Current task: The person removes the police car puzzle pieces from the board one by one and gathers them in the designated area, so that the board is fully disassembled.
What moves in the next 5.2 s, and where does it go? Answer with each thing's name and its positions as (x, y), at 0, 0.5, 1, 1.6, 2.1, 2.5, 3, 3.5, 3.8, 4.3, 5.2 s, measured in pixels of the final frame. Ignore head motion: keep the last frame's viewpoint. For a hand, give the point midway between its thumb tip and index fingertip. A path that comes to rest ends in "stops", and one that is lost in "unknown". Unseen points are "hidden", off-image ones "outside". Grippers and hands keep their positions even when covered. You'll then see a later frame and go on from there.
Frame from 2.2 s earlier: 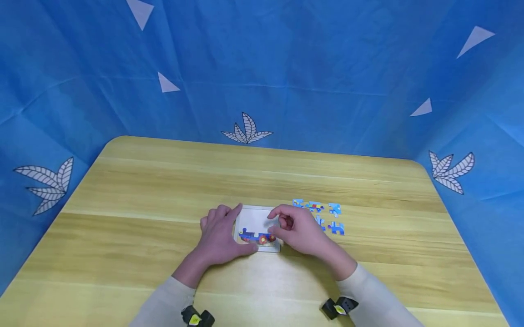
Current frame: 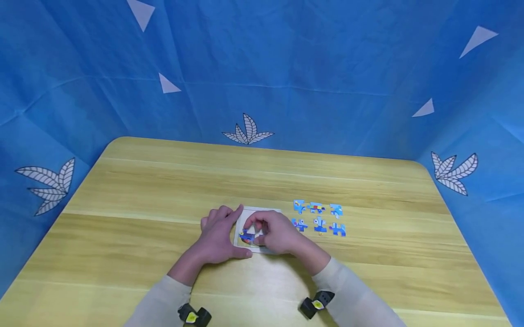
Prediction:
blue and tan corner puzzle piece: (247, 239) (247, 239) (247, 239) (247, 238) (246, 236) (247, 236) (259, 238) (282, 243) (292, 245) (297, 248) hidden
right hand: (252, 235) (252, 237) (250, 239) (249, 238) (251, 236) (253, 236) (266, 237) (288, 244) (298, 247) (304, 251) (271, 236)

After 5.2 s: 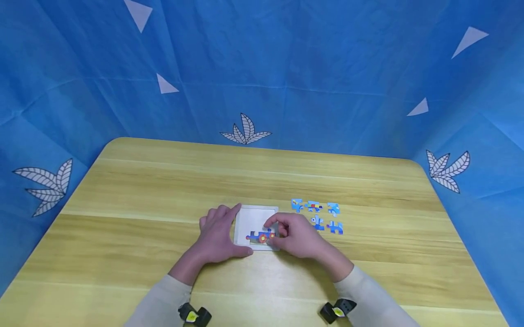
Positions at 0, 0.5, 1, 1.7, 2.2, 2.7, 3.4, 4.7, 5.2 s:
wide blue edge puzzle piece with orange wheel tab: (256, 239) (257, 238) (256, 239) (256, 240) (254, 242) (253, 241) (257, 237) (317, 247) (319, 247)
right hand: (269, 235) (267, 237) (266, 239) (266, 239) (263, 238) (264, 241) (269, 235) (327, 247) (329, 249)

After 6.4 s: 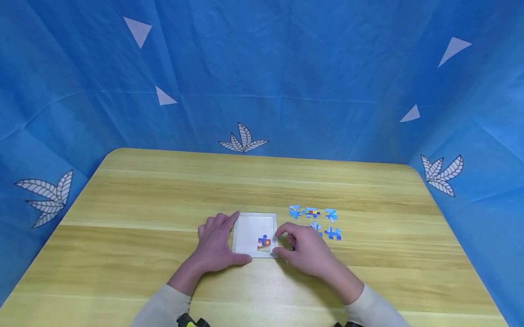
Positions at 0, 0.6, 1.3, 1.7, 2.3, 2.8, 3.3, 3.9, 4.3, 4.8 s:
blue corner puzzle piece with red wheel: (264, 243) (264, 243) (265, 239) (264, 239) (263, 239) (269, 238) (287, 240) (326, 247) (334, 250) (337, 251)
right hand: (277, 244) (267, 242) (269, 243) (269, 242) (269, 239) (274, 239) (294, 241) (330, 248) (337, 249) (341, 252)

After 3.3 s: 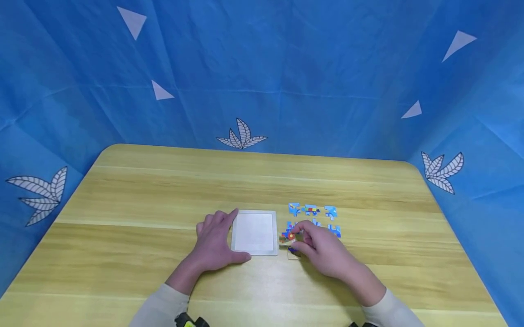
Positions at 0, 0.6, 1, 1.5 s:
blue corner puzzle piece with red wheel: (287, 238) (325, 245) (333, 247) (336, 249)
right hand: (293, 239) (330, 246) (337, 247) (340, 250)

